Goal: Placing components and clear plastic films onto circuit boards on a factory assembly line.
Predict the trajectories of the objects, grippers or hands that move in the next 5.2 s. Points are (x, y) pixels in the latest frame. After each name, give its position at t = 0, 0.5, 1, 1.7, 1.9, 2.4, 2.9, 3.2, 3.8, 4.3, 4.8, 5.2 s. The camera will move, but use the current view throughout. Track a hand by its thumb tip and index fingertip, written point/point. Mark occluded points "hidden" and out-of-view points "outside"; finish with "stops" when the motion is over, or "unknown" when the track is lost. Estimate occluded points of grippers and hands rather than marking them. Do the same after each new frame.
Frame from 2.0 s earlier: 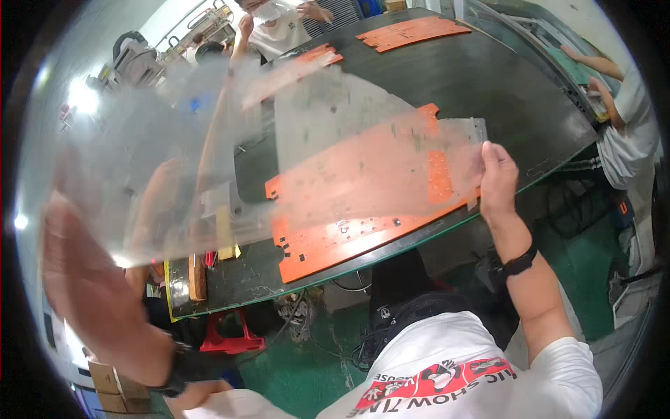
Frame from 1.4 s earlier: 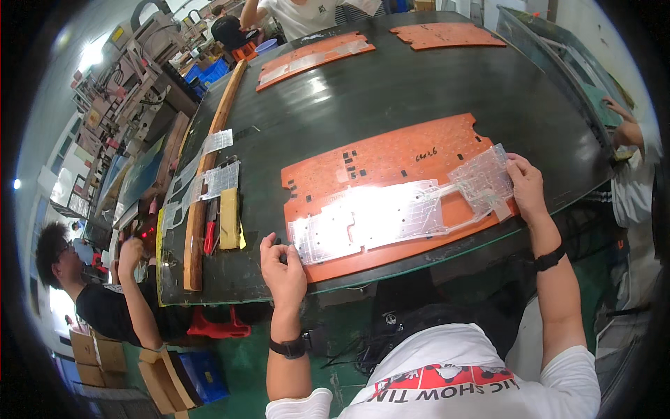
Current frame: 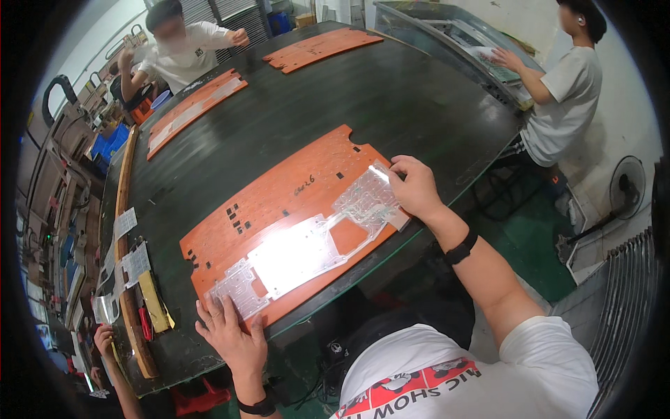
clear printed circuit film: (306, 246) (300, 249) (306, 246) (299, 250) (293, 256) stops
clear printed circuit film: (124, 274) (124, 274) (124, 274) (124, 274) (124, 274) (113, 285) (118, 279) (93, 274) (100, 244) (147, 142) (261, 203) (267, 202)
left hand: (253, 315)/(223, 301) (297, 292)/(263, 267) (334, 287)/(289, 250) (316, 268)/(276, 236) (279, 293)/(242, 264) (152, 265)/(142, 270) (142, 258)/(139, 256) (90, 254)/(86, 250) unknown
right hand: (390, 172)/(391, 169) (377, 214)/(374, 189) (314, 253)/(306, 228) (363, 212)/(372, 168) (368, 211)/(375, 167) (420, 155)/(409, 145) (414, 164)/(406, 159) (406, 170)/(403, 160) (312, 213)/(295, 224) (397, 144)/(384, 152) (362, 118)/(364, 129) (363, 125)/(366, 138)

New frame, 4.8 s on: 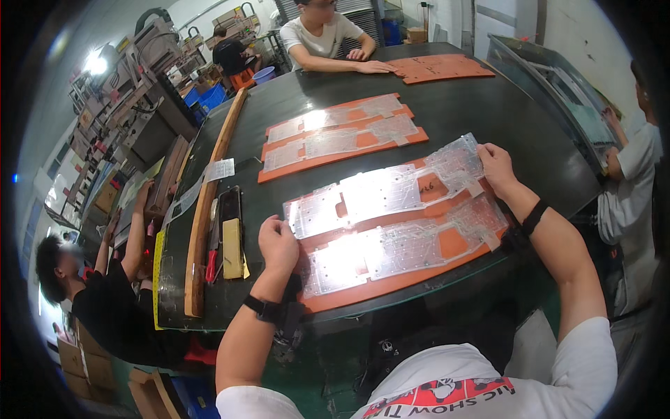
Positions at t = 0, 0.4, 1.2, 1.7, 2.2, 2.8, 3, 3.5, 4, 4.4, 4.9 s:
clear printed circuit film: (382, 192) (386, 195) (378, 198) (379, 198) (378, 196) (387, 209) (388, 207) (387, 210) (395, 206) (385, 215) (376, 212)
left hand: (282, 224)/(283, 229) (290, 224)/(289, 230) (329, 238)/(306, 213) (328, 237)/(305, 214) unknown
right hand: (478, 146)/(477, 156) (476, 152)/(475, 165) (464, 158)/(466, 162) (463, 161)/(466, 164) (457, 171)/(458, 157) (457, 204)/(457, 184) (457, 203)/(458, 184) (458, 190)/(458, 181) (346, 237)/(342, 203) (433, 195)/(438, 163) (439, 223)/(444, 201)

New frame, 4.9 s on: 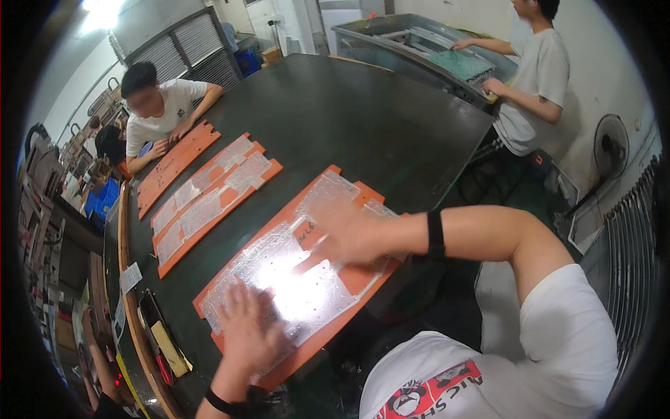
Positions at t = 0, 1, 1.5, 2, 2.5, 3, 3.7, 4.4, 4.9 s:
clear printed circuit film: (270, 257) (271, 252) (271, 252) (272, 236) (298, 182) (377, 56) (592, 212) (557, 264) (523, 317)
left hand: (277, 324)/(248, 287) (286, 350)/(249, 326) (485, 342)/(494, 319) (458, 368)/(465, 361) (473, 338)/(478, 333) (471, 273)/(494, 293) (498, 376)/(474, 390) (487, 338)/(469, 356) (491, 327)/(477, 344)
right hand: (323, 247)/(320, 222) (373, 222)/(370, 198) (171, 283)/(198, 278) (213, 318)/(224, 303) (242, 147)/(255, 144) outside (653, 180)/(654, 188) (573, 275)/(571, 275) (523, 340)/(520, 339)

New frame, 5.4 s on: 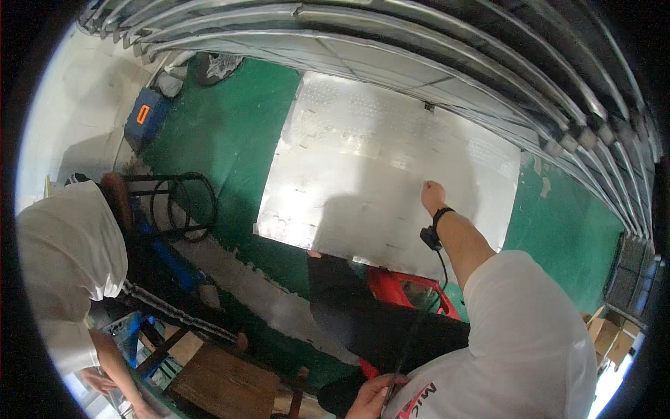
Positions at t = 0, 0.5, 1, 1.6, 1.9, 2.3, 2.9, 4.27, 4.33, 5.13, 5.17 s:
clear printed circuit film: outside outside outside outside outside outside (99, 341) (454, 209) (457, 212) (443, 213) (441, 213)
clear printed circuit film: (387, 141) hidden hidden hidden hidden hidden hidden (413, 147) stops
left hand: (386, 387)/(400, 381) (430, 411)/(421, 393) (427, 417)/(423, 404) outside/(412, 408) outside/(412, 405) outside/(401, 408) (431, 405)/(429, 395) (437, 382)/(437, 386) (438, 381)/(438, 385) (426, 379)/(429, 384) (426, 379)/(430, 384)
right hand: (426, 178)/(426, 183) (256, 233)/(258, 228) outside outside outside unknown

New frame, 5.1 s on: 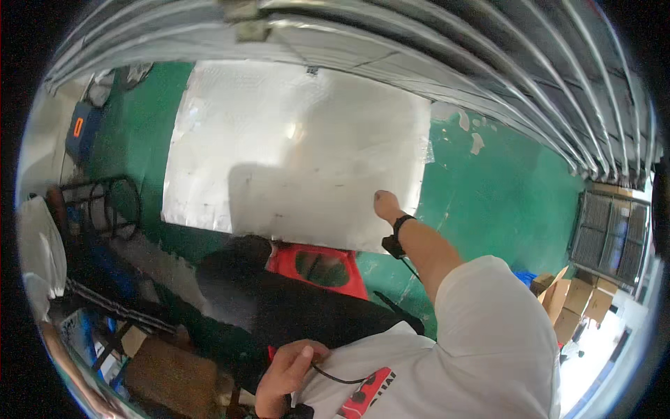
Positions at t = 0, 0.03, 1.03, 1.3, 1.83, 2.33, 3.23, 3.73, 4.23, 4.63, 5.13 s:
clear printed circuit film: (351, 168) (346, 167) (257, 144) (253, 144) (266, 140) (271, 138) (278, 138) (257, 145) (257, 145) hidden hidden
left hand: (309, 347)/(324, 354) (309, 347)/(324, 354) (296, 330)/(323, 343) (295, 329)/(323, 344) (292, 326)/(319, 340) (295, 325)/(319, 340) (298, 324)/(323, 338) (295, 324)/(320, 337) (227, 374)/(228, 359) outside outside
right hand: (376, 197)/(377, 199) (367, 197)/(368, 198) (307, 168)/(333, 155) (300, 167)/(324, 151) (314, 185)/(334, 168) (353, 178)/(365, 169) (363, 173)/(376, 166) (365, 185)/(375, 181) (225, 219)/(227, 217) outside outside

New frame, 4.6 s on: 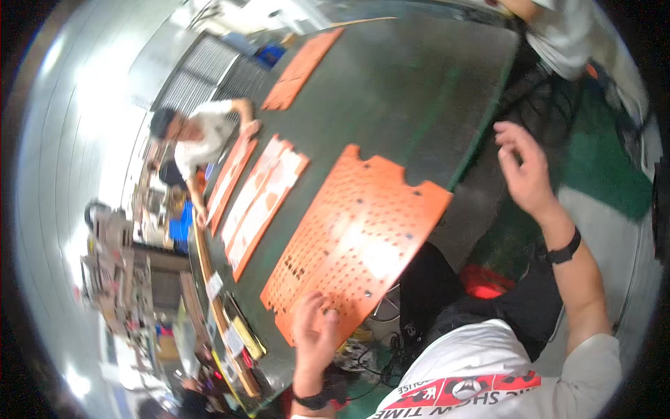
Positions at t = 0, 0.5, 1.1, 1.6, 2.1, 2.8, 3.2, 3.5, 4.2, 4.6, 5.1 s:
orange fixture board: (348, 239) (343, 232) (386, 88) (386, 88) (386, 88) (386, 88) hidden hidden hidden hidden hidden
orange fixture board with films: (262, 201) (262, 201) (268, 199) (265, 202) (303, 232) (348, 255) (339, 258) stops
left hand: (331, 315)/(324, 301) (341, 306)/(315, 296) (264, 234)/(245, 236) (265, 237)/(246, 241) (321, 302)/(285, 286) (411, 297)/(369, 267) (416, 267)/(372, 237) (365, 310)/(326, 286) (322, 291)/(289, 275) (320, 293)/(286, 278) (337, 271)/(309, 246)
right hand: (504, 151)/(501, 139) (389, 330)/(363, 302) (340, 214)/(329, 181) (301, 188)/(302, 162) (382, 218)/(370, 178) (384, 267)/(368, 231) (407, 233)/(392, 185) (411, 233)/(399, 181) (310, 274)/(299, 238) (353, 208)/(349, 169) (370, 193)/(364, 150)

